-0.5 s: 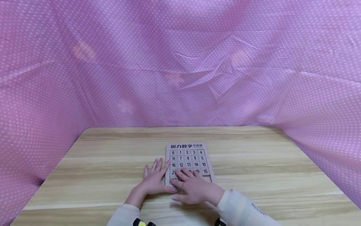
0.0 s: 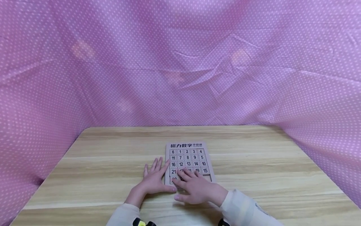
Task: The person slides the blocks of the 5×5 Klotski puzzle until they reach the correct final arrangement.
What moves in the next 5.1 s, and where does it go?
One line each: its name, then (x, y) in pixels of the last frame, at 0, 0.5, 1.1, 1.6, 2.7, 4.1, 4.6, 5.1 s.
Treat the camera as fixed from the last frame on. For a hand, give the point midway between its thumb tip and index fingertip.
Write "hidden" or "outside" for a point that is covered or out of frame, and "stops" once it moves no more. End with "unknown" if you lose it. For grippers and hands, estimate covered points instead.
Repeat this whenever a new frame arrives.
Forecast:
number 22 tile: (174, 180) (174, 179) (174, 179) (175, 180) (182, 179) hidden (182, 179) (182, 179)
number 16 tile: (173, 164) (173, 164) (173, 164) (173, 164) (173, 164) (174, 172) stops
right hand: (171, 187) (191, 181) (192, 183) (172, 187) (177, 179) (169, 168) (190, 159) (190, 160)

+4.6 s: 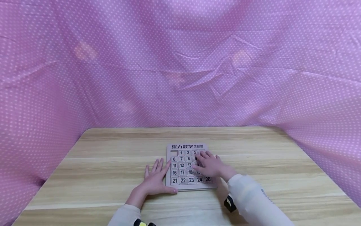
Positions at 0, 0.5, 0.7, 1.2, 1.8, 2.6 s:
number 1 tile: (181, 153) (179, 153) (176, 154) (174, 152) stops
number 4 tile: (202, 152) (199, 153) (197, 153) stops
right hand: (191, 160) (190, 161) (188, 161) (190, 164) (200, 185) unknown

